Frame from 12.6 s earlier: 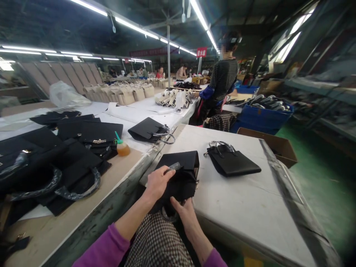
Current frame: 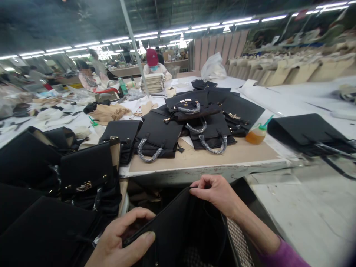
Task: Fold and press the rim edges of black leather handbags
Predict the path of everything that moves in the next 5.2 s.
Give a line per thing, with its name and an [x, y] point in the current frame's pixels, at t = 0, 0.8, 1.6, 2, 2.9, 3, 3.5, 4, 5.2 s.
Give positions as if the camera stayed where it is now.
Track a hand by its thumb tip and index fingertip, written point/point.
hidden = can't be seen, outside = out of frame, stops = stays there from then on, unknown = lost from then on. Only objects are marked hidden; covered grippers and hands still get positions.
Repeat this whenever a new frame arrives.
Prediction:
black leather handbag: [184, 234] [178, 234] [176, 228] [179, 225] [187, 227] [189, 228] [187, 231] [189, 230] [203, 242]
left hand: [155, 229]/[156, 225] [148, 217]/[141, 232] [168, 200]/[153, 208] [178, 193]/[171, 202] [185, 193]/[183, 201] [186, 193]/[183, 201] [186, 195]/[183, 203] [189, 198]/[184, 205] [209, 202]/[205, 204]
right hand: [191, 190]/[202, 193] [192, 190]/[203, 194] [190, 191]/[199, 194] [189, 193]/[199, 196] [195, 197]/[202, 201] [197, 198]/[204, 204] [196, 207]/[200, 213] [203, 199]/[211, 211] unknown

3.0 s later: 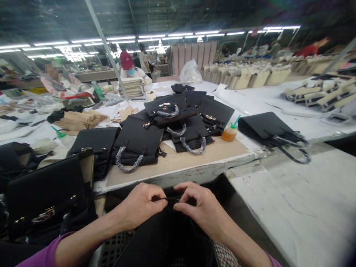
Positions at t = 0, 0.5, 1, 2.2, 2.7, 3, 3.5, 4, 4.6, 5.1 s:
black leather handbag: [170, 239] [167, 243] [169, 242] [184, 251] outside [190, 255] [196, 257] [202, 259] [201, 266] [197, 263]
left hand: [165, 201]/[163, 209] [165, 203]/[164, 212] [168, 205]/[164, 214] [189, 206]/[186, 209] [157, 214]/[170, 212] [157, 215]/[181, 207] [186, 212]/[177, 209] [186, 213]/[178, 214] [184, 219]/[178, 218] [186, 213]/[179, 215]
right hand: [177, 205]/[183, 209] [176, 215]/[179, 220] [183, 204]/[190, 215] unknown

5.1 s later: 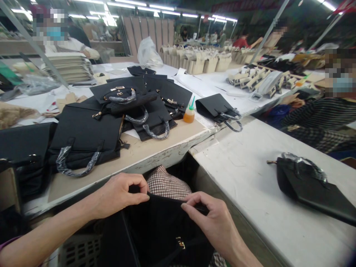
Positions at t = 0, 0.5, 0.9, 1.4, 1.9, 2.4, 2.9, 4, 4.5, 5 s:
black leather handbag: [161, 234] [162, 234] [166, 231] [168, 243] [153, 247] [140, 234] [138, 238] [141, 228] [142, 229] [140, 233]
left hand: [148, 195]/[142, 199] [149, 196]/[143, 199] [150, 196]/[143, 199] [153, 201]/[147, 203] [151, 202]/[147, 203] [136, 196]/[133, 198] [137, 196]/[132, 200] [122, 199]/[123, 199] [124, 199]/[122, 199] [122, 203]/[121, 202]
right hand: [185, 204]/[188, 211] [184, 202]/[186, 199] [202, 208]/[192, 208] [204, 217]/[199, 226] [161, 204]/[165, 216] [159, 199]/[162, 211] [159, 204]/[162, 217] [141, 196]/[138, 195] [133, 194]/[134, 196] unknown

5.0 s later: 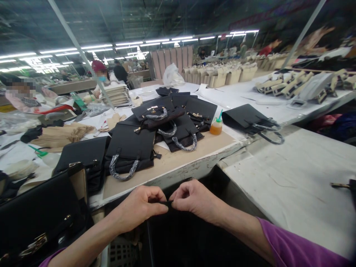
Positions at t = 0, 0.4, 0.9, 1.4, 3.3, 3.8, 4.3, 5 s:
black leather handbag: [186, 241] [180, 241] [184, 241] [190, 240] [195, 212] [172, 209] [187, 234] [180, 231]
left hand: [167, 208]/[165, 208] [163, 209]/[163, 211] [167, 208]/[169, 208] [176, 205]/[176, 211] [170, 205]/[171, 185] [164, 202]/[165, 198] unknown

